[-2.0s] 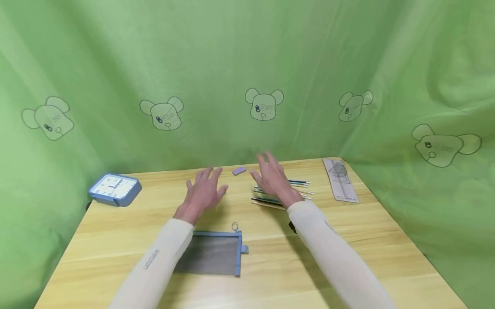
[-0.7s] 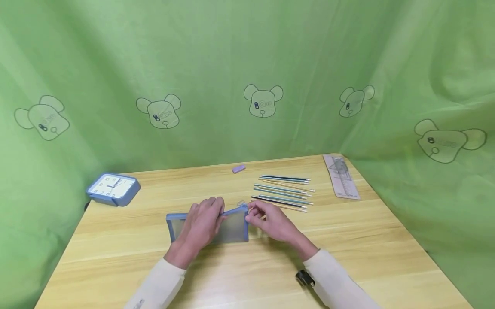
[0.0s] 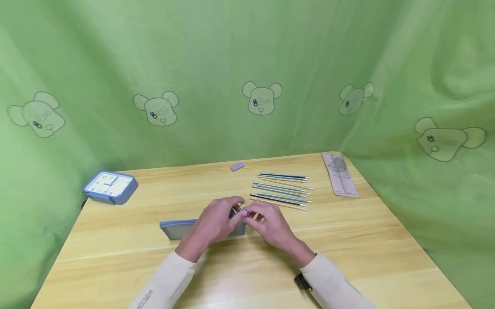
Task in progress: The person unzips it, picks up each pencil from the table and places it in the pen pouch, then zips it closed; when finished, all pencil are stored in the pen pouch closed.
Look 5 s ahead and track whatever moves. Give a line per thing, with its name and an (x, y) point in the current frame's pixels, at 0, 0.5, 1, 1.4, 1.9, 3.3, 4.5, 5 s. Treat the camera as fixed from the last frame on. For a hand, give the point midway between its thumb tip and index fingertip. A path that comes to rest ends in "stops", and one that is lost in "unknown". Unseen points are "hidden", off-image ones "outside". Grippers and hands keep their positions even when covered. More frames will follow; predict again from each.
blue mesh pen pouch: (204, 227) (206, 227) (207, 223) (207, 218) (216, 216) (221, 229) (205, 237) (198, 231)
left hand: (259, 206) (253, 211) (251, 207) (245, 206) (225, 208) (229, 232) (234, 231) (222, 228)
right hand: (253, 217) (256, 216) (255, 211) (254, 214) (259, 214) (268, 216) (243, 217) (276, 210)

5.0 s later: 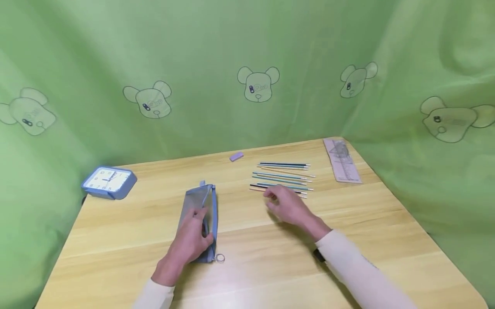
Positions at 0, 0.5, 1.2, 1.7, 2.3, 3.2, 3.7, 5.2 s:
blue mesh pen pouch: (199, 223) (198, 220) (199, 216) (199, 215) (201, 215) (204, 215) stops
yellow pencil: (261, 191) (261, 191) (263, 192) (258, 202) (251, 204) (210, 216) (206, 216) hidden
left hand: (223, 219) (221, 216) (221, 211) (222, 211) (223, 211) (226, 210) stops
right hand: (276, 199) (291, 194) (291, 198) (287, 205) (280, 204) (236, 214) (227, 210) (296, 188)

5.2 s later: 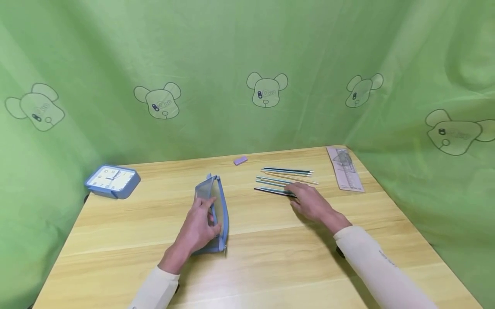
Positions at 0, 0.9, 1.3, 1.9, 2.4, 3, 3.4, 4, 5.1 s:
dark navy pencil: (282, 193) (282, 195) (278, 202) (273, 207) (271, 208) (271, 210) (263, 199) (228, 216) hidden
right hand: (299, 194) (299, 199) (296, 206) (292, 212) (289, 211) (287, 213) (278, 202) (245, 217) (253, 215)

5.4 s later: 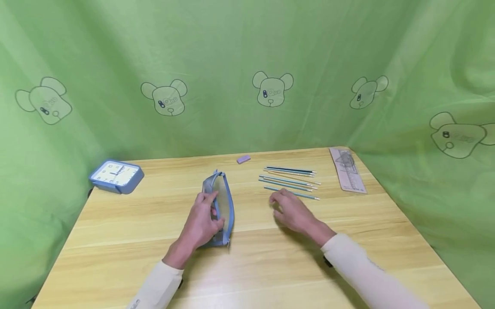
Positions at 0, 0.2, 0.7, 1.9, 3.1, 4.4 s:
light blue pencil: (293, 193) (293, 193) (291, 192) (276, 211) (265, 200) (226, 220)
right hand: (284, 207) (296, 201) (306, 192) (290, 212) (278, 201) (239, 208)

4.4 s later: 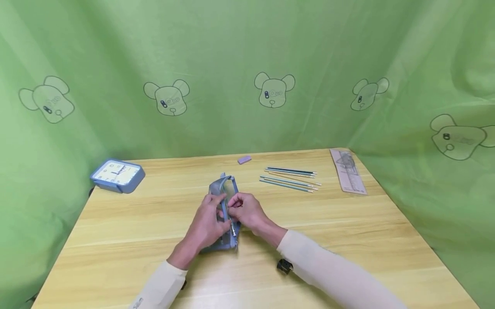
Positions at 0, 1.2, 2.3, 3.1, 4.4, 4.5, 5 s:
light blue pencil: (286, 185) (286, 185) (282, 193) (271, 205) (249, 209) (246, 210) (232, 209)
right hand: (241, 209) (300, 194) (300, 195) (286, 207) (263, 210) (260, 210) (245, 209)

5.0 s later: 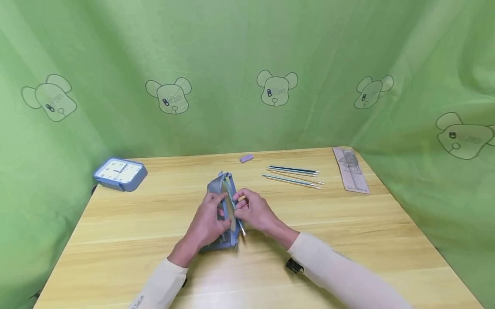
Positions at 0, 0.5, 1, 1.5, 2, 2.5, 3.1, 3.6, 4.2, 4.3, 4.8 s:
yellow pencil: (293, 183) (293, 183) (293, 183) (293, 183) (288, 182) (288, 189) (285, 193) (277, 205) (270, 214) (271, 213) (265, 214)
light blue pencil: (291, 180) (291, 180) (291, 180) (291, 180) (291, 180) (288, 187) (285, 189) stops
right hand: (247, 208) (242, 208) (265, 207) (303, 187) (305, 184) (303, 192) (302, 196) (294, 207) (286, 213) (286, 213) (278, 207)

